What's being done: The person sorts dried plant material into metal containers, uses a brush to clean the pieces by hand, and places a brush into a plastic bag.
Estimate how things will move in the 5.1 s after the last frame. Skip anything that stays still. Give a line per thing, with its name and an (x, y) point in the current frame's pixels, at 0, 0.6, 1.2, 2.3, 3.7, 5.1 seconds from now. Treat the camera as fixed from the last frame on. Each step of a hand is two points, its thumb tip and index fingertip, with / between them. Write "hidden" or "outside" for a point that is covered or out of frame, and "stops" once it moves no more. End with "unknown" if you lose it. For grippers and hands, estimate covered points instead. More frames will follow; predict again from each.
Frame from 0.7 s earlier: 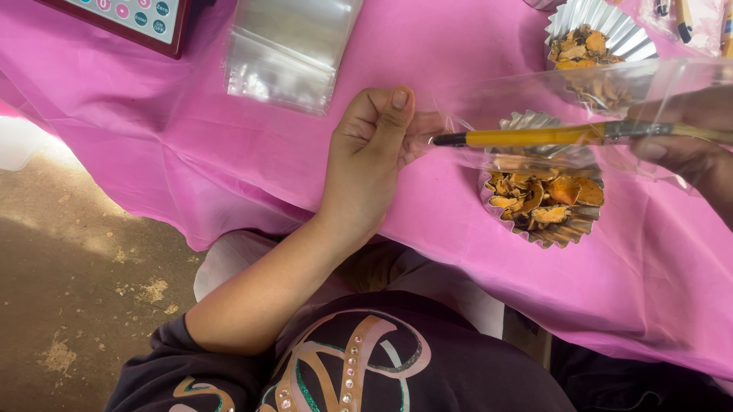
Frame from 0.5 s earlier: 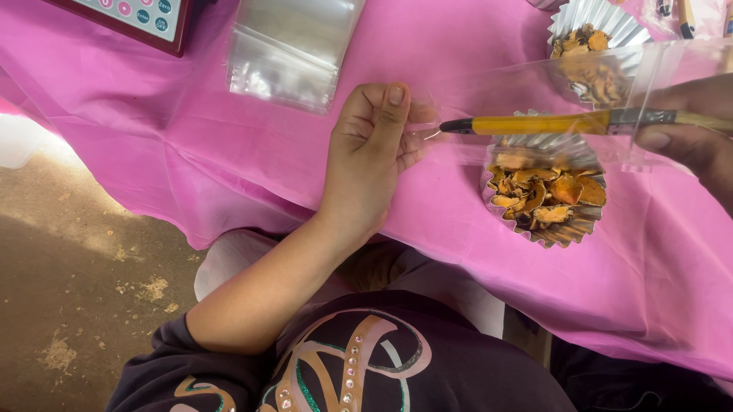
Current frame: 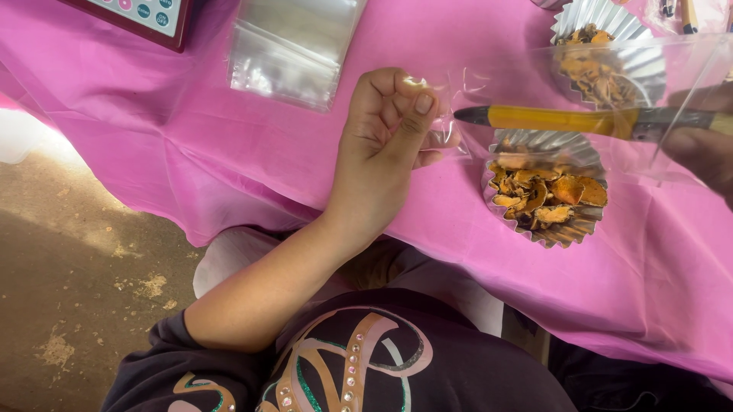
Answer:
yellow-handled brush: (619, 122) (615, 114) (595, 118) (575, 138) (681, 171) (626, 125)
clear plastic zip bag: (573, 109) (580, 104) (578, 104) (563, 130) (464, 82) (436, 115)
left hand: (427, 101)/(420, 93) (434, 125)/(447, 57) (460, 156)/(441, 76) (438, 139)/(417, 77) (376, 60)/(374, 62) (509, 164)/(500, 156)
right hand: (662, 148)/(617, 134) (669, 132)/(652, 122) (640, 148)/(629, 141) (620, 174)/(615, 133) (700, 179)/(690, 165) (567, 192)/(565, 170)

